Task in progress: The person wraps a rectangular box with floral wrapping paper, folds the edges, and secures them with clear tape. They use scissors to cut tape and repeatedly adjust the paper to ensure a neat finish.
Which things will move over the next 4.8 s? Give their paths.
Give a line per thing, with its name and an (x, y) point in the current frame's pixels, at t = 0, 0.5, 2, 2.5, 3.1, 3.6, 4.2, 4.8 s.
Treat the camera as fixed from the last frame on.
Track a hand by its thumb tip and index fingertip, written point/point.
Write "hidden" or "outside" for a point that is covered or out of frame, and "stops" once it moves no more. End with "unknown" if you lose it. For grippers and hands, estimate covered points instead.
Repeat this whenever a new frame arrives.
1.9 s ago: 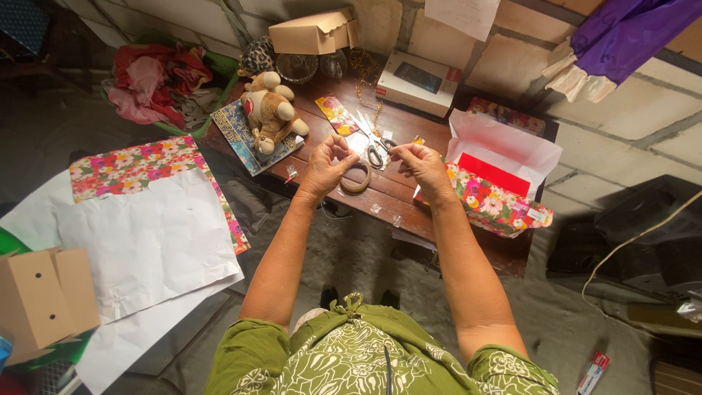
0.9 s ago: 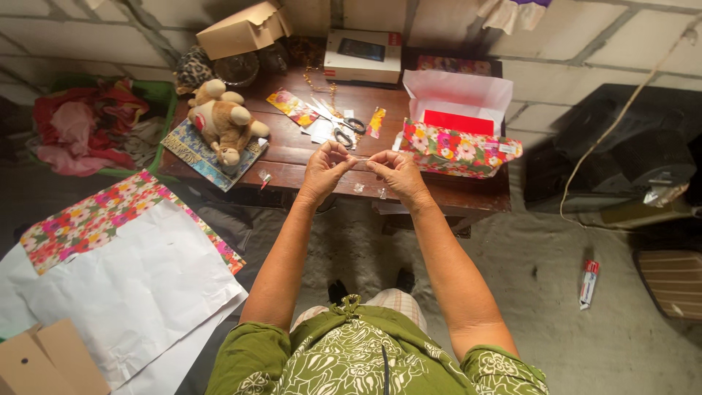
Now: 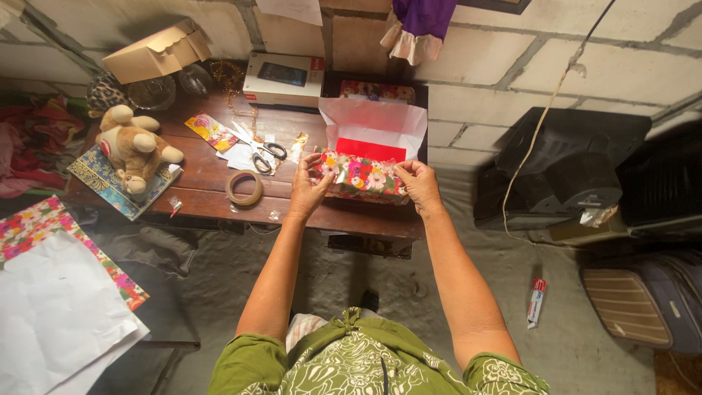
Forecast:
red box in floral wrapping paper: (367, 167) (372, 164) (387, 176) (376, 180) (375, 175) stops
left hand: (334, 174)/(318, 154) (343, 164)/(324, 138) (370, 135)/(373, 135) (351, 171)/(357, 165) (367, 200)/(354, 167) (364, 198)/(358, 165) stops
right hand: (395, 167)/(396, 170) (403, 152)/(404, 153) (421, 129)/(422, 131) (408, 160)/(411, 161) (392, 178)/(395, 178) (391, 177)/(395, 176) (390, 170)/(393, 170) (372, 176)/(372, 175)

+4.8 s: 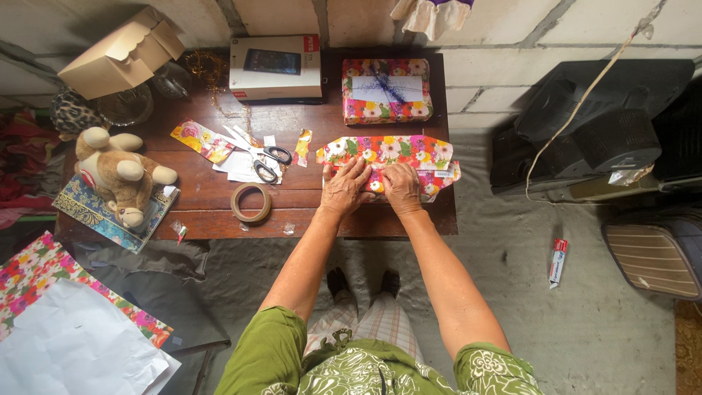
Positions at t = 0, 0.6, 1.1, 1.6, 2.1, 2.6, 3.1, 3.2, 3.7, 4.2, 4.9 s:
red box in floral wrapping paper: (382, 165) (383, 165) (387, 165) (389, 165) (393, 165) (396, 161) (391, 165) (389, 165) (379, 157) (354, 158) (348, 171)
left hand: (373, 198)/(369, 165) (373, 198)/(368, 166) (373, 197)/(368, 166) (357, 176)/(347, 152) (370, 170)/(364, 148) (365, 160)/(356, 146) (363, 173)/(352, 155) (366, 173)/(356, 154) (355, 180)/(338, 144) (333, 193)/(324, 168) (337, 191)/(319, 177)
right hand: (384, 175)/(384, 174) (380, 181)/(379, 166) (391, 187)/(394, 177) (429, 176)/(464, 175) (416, 178)/(448, 202) (415, 164)/(447, 176) (410, 159)/(409, 159) (407, 160)/(415, 163) (393, 152)/(410, 140) (365, 175)/(389, 137) (354, 191)/(382, 148)

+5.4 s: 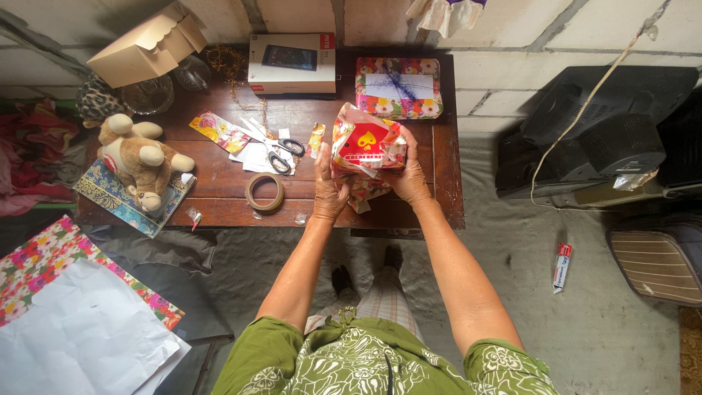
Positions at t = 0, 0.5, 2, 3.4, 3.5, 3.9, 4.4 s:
left hand: (356, 178)/(327, 145) (355, 172)/(351, 149) (366, 168)/(353, 141) (358, 155)/(351, 145) (358, 154)/(351, 145) (358, 148)/(343, 136) (359, 146)/(338, 124)
right hand: (373, 173)/(401, 129) (376, 175)/(407, 126) (386, 163)/(382, 149) (380, 159)/(385, 144) (379, 159)/(383, 145) (379, 149)/(382, 138) (380, 141)/(394, 130)

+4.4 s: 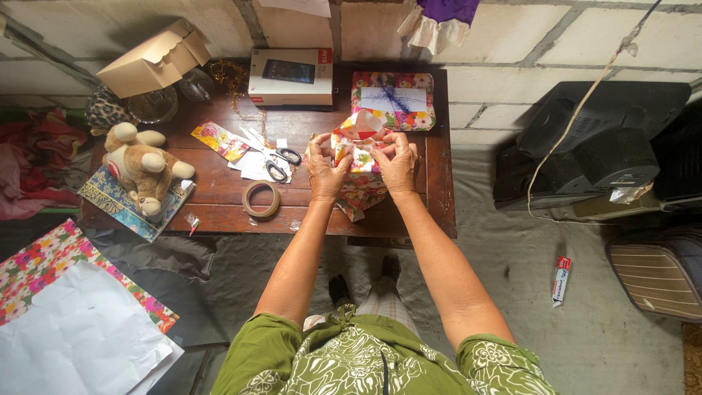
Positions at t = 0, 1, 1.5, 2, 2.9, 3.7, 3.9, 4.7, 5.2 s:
left hand: (350, 157)/(329, 136) (354, 160)/(337, 151) (343, 153)/(337, 152) (345, 149)/(337, 143) (358, 164)/(362, 154) (362, 168)/(363, 155) (359, 163)/(362, 155) (355, 156)/(331, 119) (356, 157)/(354, 129)
right hand: (370, 152)/(384, 141) (370, 154)/(397, 120) (369, 154)/(395, 122) (368, 153)/(394, 123) (384, 137)/(388, 133) (379, 141)/(393, 125) (380, 140)/(388, 133) (376, 146)/(383, 140) (379, 150)/(377, 137)

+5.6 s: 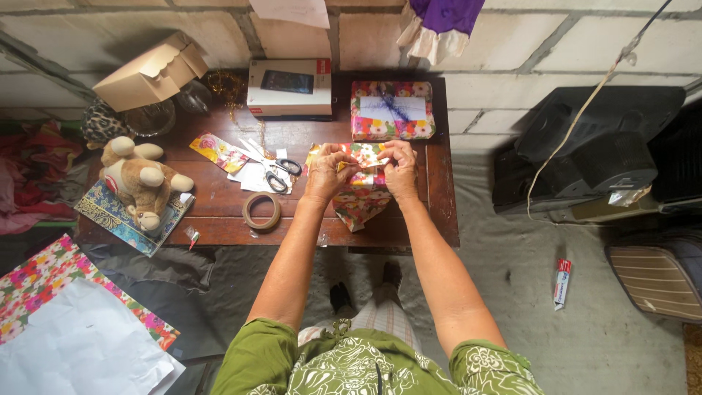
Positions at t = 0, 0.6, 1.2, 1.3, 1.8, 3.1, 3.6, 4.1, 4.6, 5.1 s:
red box in floral wrapping paper: (362, 181) (359, 186) (361, 184) (363, 183) (365, 170) (384, 175) (383, 180) (375, 168) stops
left hand: (358, 171)/(353, 162) (358, 190)/(354, 168) (356, 188)/(353, 165) (358, 186)/(354, 163) (357, 159)/(352, 143) (366, 138)/(351, 125) (326, 173)/(313, 159) (245, 226)/(231, 216) (215, 251)/(200, 242) (211, 249)/(198, 239)
right hand: (385, 163)/(379, 160) (377, 170)/(379, 164) (374, 186)/(382, 160) (375, 188)/(382, 159) (378, 162)/(384, 142) (395, 140)/(399, 143) (379, 140)/(393, 126) (307, 187)/(314, 175) (280, 204)/(293, 197) (274, 209)/(281, 195)

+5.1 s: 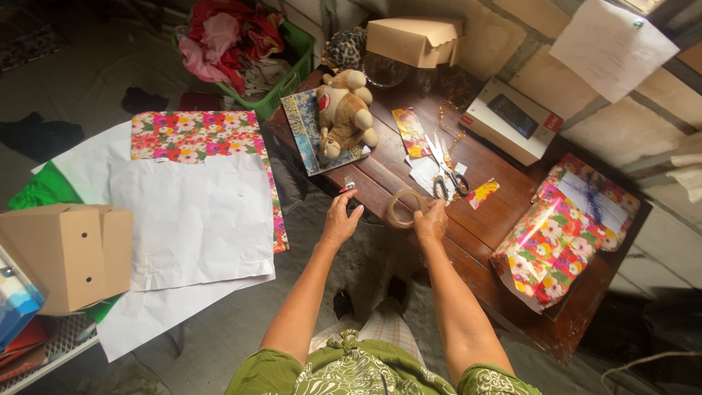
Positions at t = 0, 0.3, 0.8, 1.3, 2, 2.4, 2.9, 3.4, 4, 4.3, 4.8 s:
roll of clear tape: (406, 208) (409, 189) (402, 193) (403, 200) (417, 208) (415, 218) (413, 229) (413, 215) (409, 185) (401, 183) (403, 187)
left hand: (360, 208)/(354, 191) (393, 194)/(382, 169) (398, 190)/(399, 170) (398, 201)/(400, 179) (408, 197)/(407, 192) (416, 211)/(419, 184) (412, 223)/(421, 191) (418, 209)/(430, 183) (407, 184)/(415, 157) (400, 182)/(406, 158) (401, 188)/(410, 164)
right hand: (417, 210)/(432, 205) (427, 193)/(439, 189) (434, 190)/(438, 185) (425, 190)/(425, 184) (446, 188)/(448, 184) (449, 186)/(459, 174) (445, 187)/(461, 173) (447, 176)/(458, 162) (443, 193)/(452, 184) (455, 194)/(458, 189) (461, 188)/(469, 185)

